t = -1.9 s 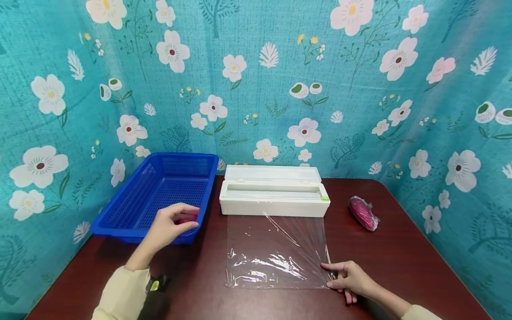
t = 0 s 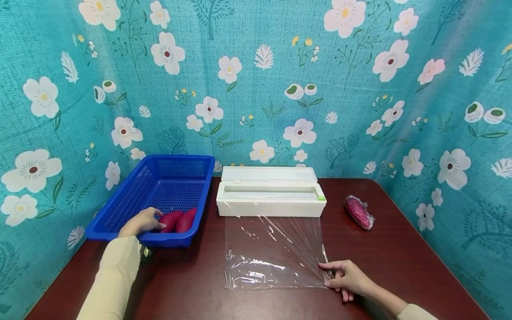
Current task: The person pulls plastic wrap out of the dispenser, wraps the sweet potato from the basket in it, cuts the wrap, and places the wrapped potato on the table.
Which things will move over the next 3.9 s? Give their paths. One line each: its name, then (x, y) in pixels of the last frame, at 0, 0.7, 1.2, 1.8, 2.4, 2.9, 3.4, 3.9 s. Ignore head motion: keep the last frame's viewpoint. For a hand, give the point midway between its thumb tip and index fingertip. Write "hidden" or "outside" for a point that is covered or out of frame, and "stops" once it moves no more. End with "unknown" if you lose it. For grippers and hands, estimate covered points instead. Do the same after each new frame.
purple sweet potato: (169, 220) (163, 211) (179, 191) (229, 205) (261, 235) (276, 251) (275, 256) (274, 251)
left hand: (167, 222) (161, 208) (176, 189) (228, 201) (263, 231) (277, 247) (276, 249) (267, 242)

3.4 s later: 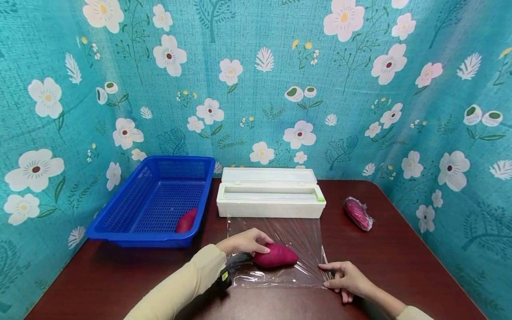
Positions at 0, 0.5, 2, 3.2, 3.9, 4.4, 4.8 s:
purple sweet potato: (275, 256) (274, 251) (274, 251) (274, 251) (274, 251) (274, 251) (273, 244)
clear plastic wrap sheet: (274, 253) (275, 253) (275, 247) (273, 239) stops
left hand: (276, 250) (267, 242) (238, 286) (237, 268) (237, 258) (234, 250) (236, 248)
right hand: (327, 277) (326, 276) (334, 275) (331, 264) (334, 261) (329, 255) (323, 252)

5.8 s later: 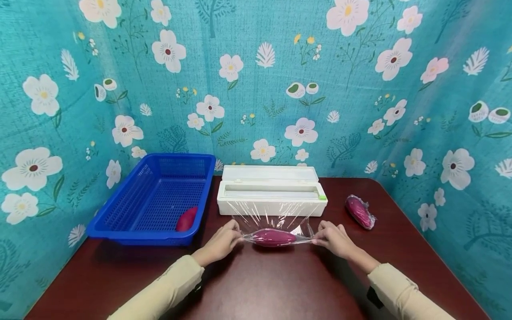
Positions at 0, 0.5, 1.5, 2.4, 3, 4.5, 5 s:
purple sweet potato: (273, 237) (273, 232) (273, 219) (273, 217) (273, 210) (272, 216) (271, 220)
clear plastic wrap sheet: (274, 230) (274, 228) (274, 216) (273, 214) (273, 209) (272, 214) (271, 217)
left hand: (247, 242) (245, 235) (244, 217) (249, 214) (250, 206) (258, 214) (257, 219)
right hand: (317, 244) (318, 237) (310, 224) (306, 219) (303, 212) (294, 217) (296, 220)

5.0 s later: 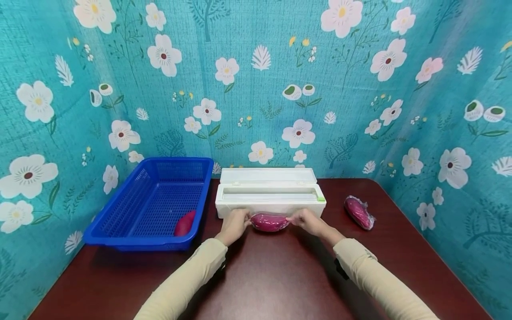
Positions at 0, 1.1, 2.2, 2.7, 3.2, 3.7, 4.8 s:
clear plastic wrap sheet: (269, 220) (280, 221) stops
green slide cutter: (321, 199) (321, 199) (321, 199) (321, 199) (322, 200) (322, 201) (307, 197)
left hand: (256, 222) (276, 209) (308, 206) (322, 194) (323, 198) (326, 197) (316, 199)
right hand: (294, 222) (322, 192) (320, 197) stops

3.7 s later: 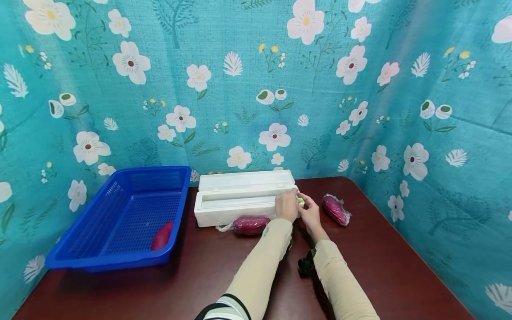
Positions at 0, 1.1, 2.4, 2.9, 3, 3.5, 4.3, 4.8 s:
green slide cutter: (300, 201) (285, 198) (277, 201) (261, 202) (258, 203) (255, 203) stops
left hand: (303, 197) (293, 200) (284, 202) (269, 203) (265, 203) (261, 204) stops
right hand: (302, 199) (300, 199) (298, 200) (299, 200) (298, 200) (300, 200) (290, 202) (293, 201)

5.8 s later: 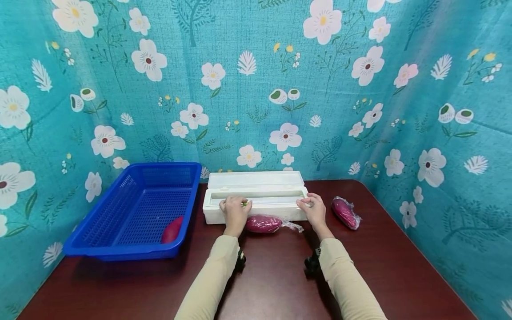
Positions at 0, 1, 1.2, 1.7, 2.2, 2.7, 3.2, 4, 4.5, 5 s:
purple sweet potato: (263, 224) (263, 224) (263, 224) (263, 224) (263, 224) (267, 231) (267, 232) (266, 238) (267, 250) (265, 259)
clear plastic wrap sheet: (263, 222) (263, 222) (263, 222) (263, 222) (263, 222) (267, 226) (267, 228) (266, 231) (265, 242) (265, 253)
green slide cutter: (244, 203) (224, 205) (213, 205) (211, 205) stops
left hand: (253, 202) (230, 200) (219, 201) (220, 200) (249, 213) (262, 231) (259, 231) (259, 238) (260, 249) (260, 257)
right hand: (304, 202) (307, 202) (306, 202) (308, 200) (316, 190) (291, 225) (288, 231) (285, 239) (289, 251) (287, 254)

